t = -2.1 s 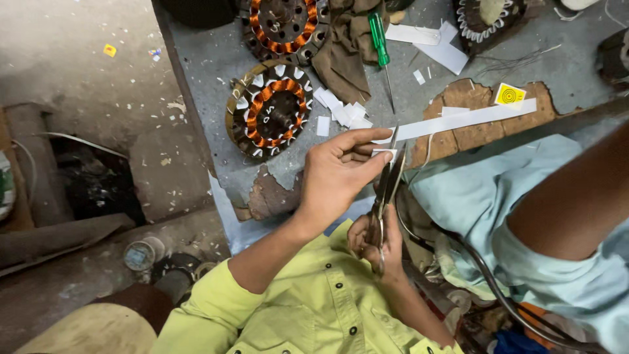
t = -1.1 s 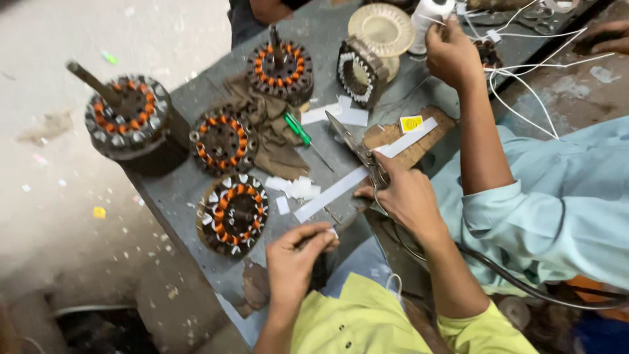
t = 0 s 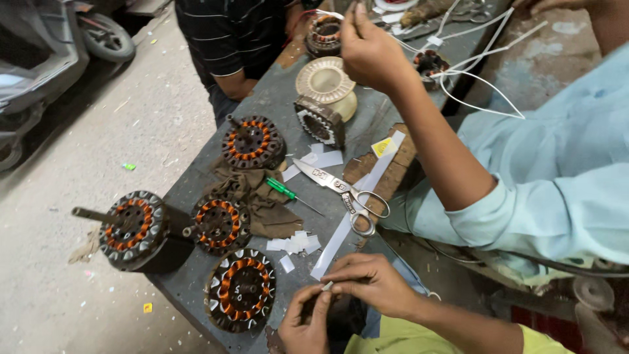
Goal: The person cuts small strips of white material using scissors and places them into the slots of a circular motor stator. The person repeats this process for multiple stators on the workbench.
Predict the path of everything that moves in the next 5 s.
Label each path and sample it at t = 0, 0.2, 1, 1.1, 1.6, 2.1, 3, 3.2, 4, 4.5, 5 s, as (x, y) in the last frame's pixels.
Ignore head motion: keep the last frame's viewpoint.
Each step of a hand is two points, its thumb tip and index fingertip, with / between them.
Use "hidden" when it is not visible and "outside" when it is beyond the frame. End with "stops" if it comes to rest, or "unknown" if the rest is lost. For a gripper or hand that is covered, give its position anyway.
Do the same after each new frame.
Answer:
small white insulation piece: (327, 286) (326, 288) (317, 319) (317, 318) (315, 309) (308, 312) (235, 305) (218, 320) (211, 328) (210, 323) (212, 323)
left hand: (327, 294)/(323, 286) (324, 298)/(321, 289) (321, 324)/(314, 324) (319, 327)/(312, 327) (219, 337)/(186, 340) (224, 337)/(216, 330) (227, 322)/(223, 308) (225, 323)/(221, 307) (223, 335)/(220, 320) (218, 337)/(214, 318) (217, 337)/(214, 317)
right hand: (338, 290)/(327, 279) (339, 291)/(328, 277) (335, 328)/(317, 319) (331, 332)/(313, 324) (326, 314)/(318, 305) (318, 316)/(309, 307) (244, 303)/(234, 294) (230, 315)/(216, 308) (230, 324)/(214, 320) stops

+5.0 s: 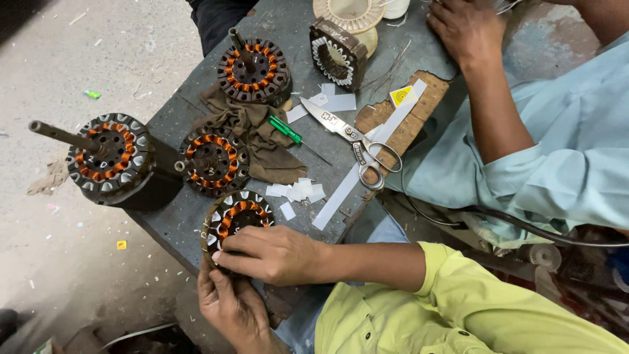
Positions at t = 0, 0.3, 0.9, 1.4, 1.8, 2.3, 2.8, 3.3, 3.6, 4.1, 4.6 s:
large steel scissors: (353, 136) (353, 136) (353, 136) (353, 136) (353, 136) (353, 136) (353, 136) (355, 135) (355, 135) (354, 132) (367, 149)
small white insulation piece: hidden hidden hidden hidden (308, 194) (330, 204) (320, 255) (320, 245) stops
left hand: (214, 272)/(210, 253) (229, 271)/(211, 254) (231, 269)/(210, 257) (229, 270)/(208, 255) (229, 269)/(208, 253) (231, 271)/(201, 268) (318, 258)/(307, 246) (316, 252)/(311, 243) stops
right hand: (238, 263)/(217, 253) (253, 268)/(223, 256) (360, 173)/(354, 162) (319, 208)/(316, 191) (319, 207)/(313, 191) (335, 213)/(333, 200) (337, 260)/(335, 248) (373, 185)/(368, 165) (386, 185)/(369, 154) (373, 170)/(371, 138) (393, 187)/(389, 160)

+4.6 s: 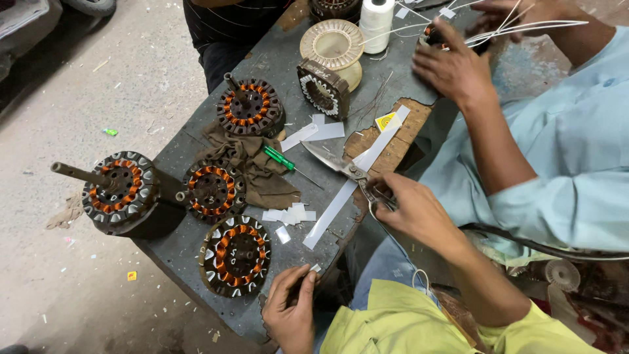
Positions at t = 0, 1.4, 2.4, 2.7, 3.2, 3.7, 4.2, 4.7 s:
large steel scissors: (355, 173) (374, 230) (351, 153) (339, 153) (340, 159) stops
small white insulation piece: (316, 268) (334, 215) (339, 242) (338, 257) (364, 255) (333, 248) (323, 274) (320, 282)
left hand: (311, 275)/(306, 268) (337, 218)/(326, 200) (334, 245)/(334, 237) (337, 260)/(333, 257) (357, 273)/(347, 258) (322, 262)/(321, 253) (320, 284)/(318, 281) (258, 296)/(245, 296)
right hand: (379, 208)/(373, 183) (382, 288)/(365, 240) (357, 195)/(359, 148) (356, 188)/(349, 153) (365, 238)/(363, 241) (346, 246)/(339, 233) (335, 272)/(324, 264) (330, 282)/(321, 273)

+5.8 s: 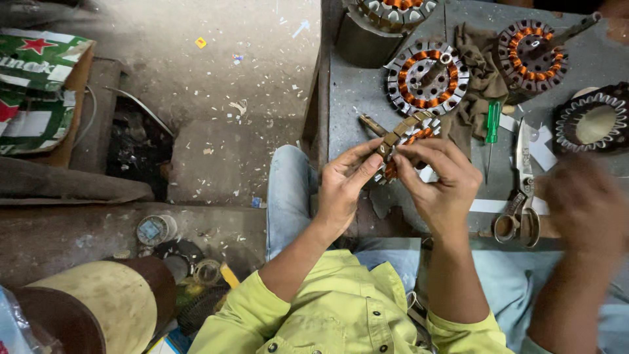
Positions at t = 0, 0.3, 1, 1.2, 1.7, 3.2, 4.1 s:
small white insulation piece: (427, 177) (427, 177) (427, 177) (427, 177) (427, 177) (457, 204) (403, 140)
left hand: (376, 161)/(380, 142) (377, 160)/(381, 142) (381, 164)/(382, 138) (380, 163)/(381, 137) (370, 165)/(371, 142) (407, 158)/(393, 124) (387, 164)/(372, 133)
right hand: (400, 155)/(406, 144) (396, 153)/(404, 141) (400, 151)/(407, 142) (400, 152)/(404, 143) (422, 187)/(432, 176) (466, 220)/(473, 210) (421, 159)/(421, 141)

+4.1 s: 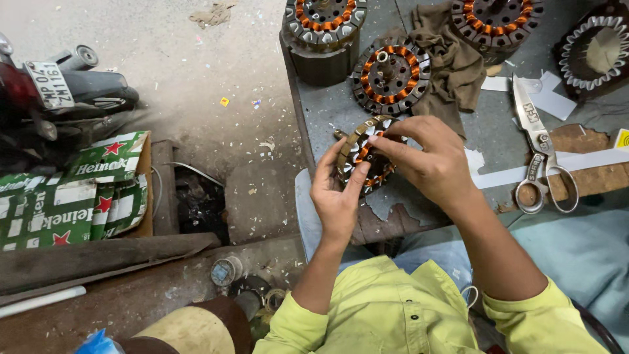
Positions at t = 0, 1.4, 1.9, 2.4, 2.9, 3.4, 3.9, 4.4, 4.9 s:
copper-wound stator with brassy rim and white inserts: (369, 154) (371, 152) (375, 152) (408, 206) (394, 219) (394, 215) (411, 110) (406, 70) (415, 71)
dark copper-wound stator with shaft: (391, 76) (391, 76) (391, 76) (391, 76) (391, 76) (389, 96) (331, 178) (352, 182) (375, 174)
left hand: (364, 166)/(343, 141) (367, 166)/(349, 140) (367, 168)/(345, 137) (391, 215)/(398, 192) (377, 123)/(363, 91) (380, 73)/(382, 64) (262, 155)/(280, 149) (301, 152)/(314, 152) (338, 139)/(354, 132)
right hand: (389, 153)/(376, 138) (377, 146)/(376, 131) (408, 138)/(410, 122) (420, 156)/(407, 136) (409, 202)/(401, 190) (415, 204)/(403, 190) (423, 103)/(423, 86) (406, 68)/(417, 33) (353, 211)/(412, 129)

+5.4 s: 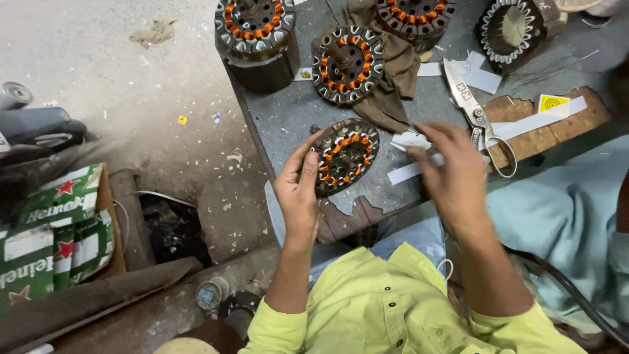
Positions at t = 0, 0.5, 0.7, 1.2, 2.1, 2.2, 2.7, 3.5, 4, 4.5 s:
large steel scissors: (477, 116) (477, 116) (477, 116) (477, 116) (499, 179) (471, 205) (431, 203) (492, 152) (481, 113) (481, 113)
small white insulation piece: hidden (420, 141) (421, 150) (398, 195) (418, 182) (417, 175) (417, 173) (412, 192) (406, 201) (404, 197)
left hand: (313, 154)/(318, 137) (307, 180)/(296, 163) (363, 196)/(359, 181) (393, 199)/(392, 189) (408, 188)/(410, 174) (411, 181)/(409, 165) (419, 175)/(415, 153) (406, 196)/(407, 186) (397, 194)/(404, 192) (402, 204)/(399, 192)
right hand: (400, 158)/(415, 123) (426, 155)/(426, 140) (430, 169)/(429, 149) (462, 180)/(469, 154) (466, 213)/(486, 189) (442, 239)/(455, 215) (425, 250)/(416, 220) (458, 182)/(492, 137) (442, 195)/(447, 168) (417, 205)/(413, 193)

